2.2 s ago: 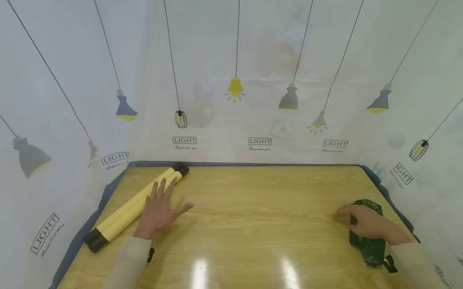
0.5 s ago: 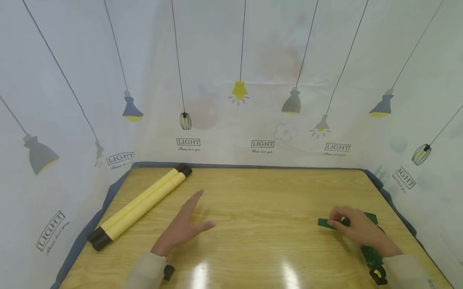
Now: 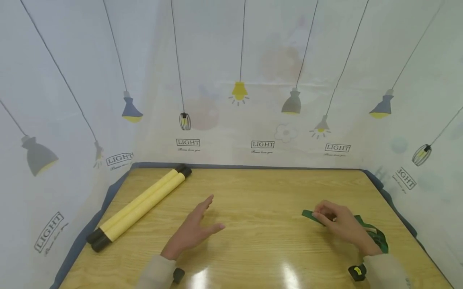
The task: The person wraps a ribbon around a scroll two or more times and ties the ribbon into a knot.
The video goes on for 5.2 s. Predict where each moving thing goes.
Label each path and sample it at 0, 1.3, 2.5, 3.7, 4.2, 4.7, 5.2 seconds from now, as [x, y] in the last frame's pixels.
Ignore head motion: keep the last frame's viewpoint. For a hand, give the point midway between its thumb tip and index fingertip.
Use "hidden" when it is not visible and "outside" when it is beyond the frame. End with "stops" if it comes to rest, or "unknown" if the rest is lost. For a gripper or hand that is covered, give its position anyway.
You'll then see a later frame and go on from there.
green printed ribbon: [364, 231] [357, 233] [352, 234] [346, 223] [313, 219] [309, 215] [304, 214]
left hand: [219, 206] [254, 210] [248, 217] [217, 208] [200, 206] [182, 204] [173, 208]
right hand: [310, 211] [273, 214] [270, 226] [298, 224] [311, 219] [319, 212] [323, 213]

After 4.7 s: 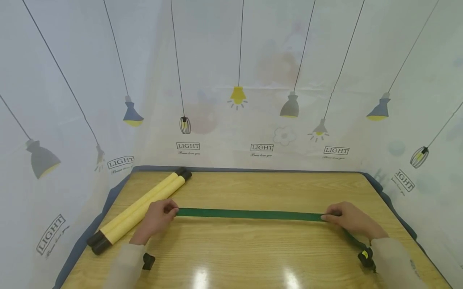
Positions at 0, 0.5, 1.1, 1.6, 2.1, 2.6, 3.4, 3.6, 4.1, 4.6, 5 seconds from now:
yellow scroll with dark end caps: [140, 209] [140, 209] [140, 209] [140, 209] [141, 207] [142, 206] [163, 206] [171, 206] [201, 209] [231, 213] [250, 217]
green printed ribbon: [307, 217] [303, 217] [297, 217] [292, 217] [287, 217] [284, 217] stops
left hand: [182, 207] [173, 210] [172, 210] [174, 193] [163, 191] [162, 194] [175, 191] [184, 191] [209, 195] [234, 195] [251, 195]

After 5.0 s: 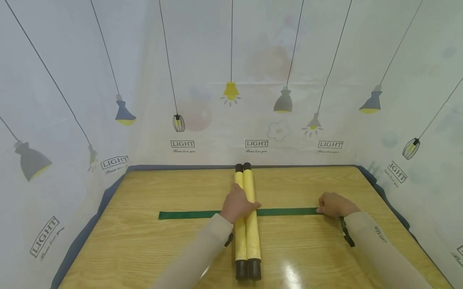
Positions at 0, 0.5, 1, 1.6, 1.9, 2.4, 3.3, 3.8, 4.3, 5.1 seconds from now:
yellow scroll with dark end caps: [246, 214] [254, 218] stops
green printed ribbon: [279, 212] [279, 212] [279, 212] [278, 212] [279, 212] [277, 212] [272, 212] stops
left hand: [247, 192] [255, 196] [255, 195] [239, 196] [225, 202] [203, 208] [191, 211] [176, 211] [163, 212] [134, 207]
right hand: [317, 207] [317, 207] [317, 207] [318, 208] [317, 208] [317, 208] [317, 210] [325, 210] [337, 206] [360, 204]

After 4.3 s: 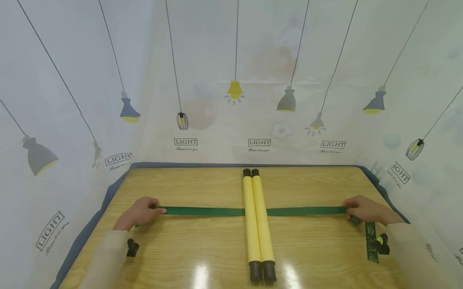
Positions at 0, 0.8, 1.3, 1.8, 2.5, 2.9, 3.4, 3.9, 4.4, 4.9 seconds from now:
left hand: [166, 209] [137, 204] [116, 205] [118, 207] [169, 198] [197, 208] [205, 208] [206, 207] [208, 189] [220, 182]
right hand: [339, 206] [363, 204] unknown

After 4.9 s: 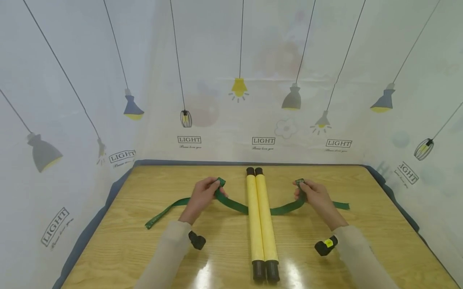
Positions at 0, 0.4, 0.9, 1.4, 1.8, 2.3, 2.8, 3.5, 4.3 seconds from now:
green printed ribbon: [273, 211] [273, 210] [273, 209] [266, 197] [264, 194] [262, 196] stops
left hand: [223, 180] [235, 181] [251, 185] [261, 190] [264, 190] [260, 189] [257, 187] [256, 194] [251, 194]
right hand: [294, 181] [284, 183] [271, 182] [265, 184] [261, 186] [264, 194] stops

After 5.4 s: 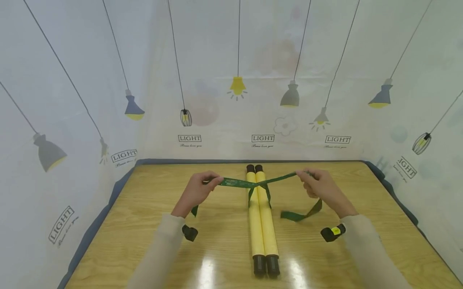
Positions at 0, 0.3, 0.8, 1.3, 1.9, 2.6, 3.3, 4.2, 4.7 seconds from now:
green printed ribbon: [258, 185] [257, 189] [258, 196] [260, 201] stops
left hand: [224, 177] [215, 179] [203, 187] [195, 198] [192, 205] [175, 199] [183, 198] [233, 204] [234, 205]
right hand: [298, 176] [308, 180] [317, 190] [323, 196] [322, 201] [354, 194] [358, 193] [339, 205] [338, 204]

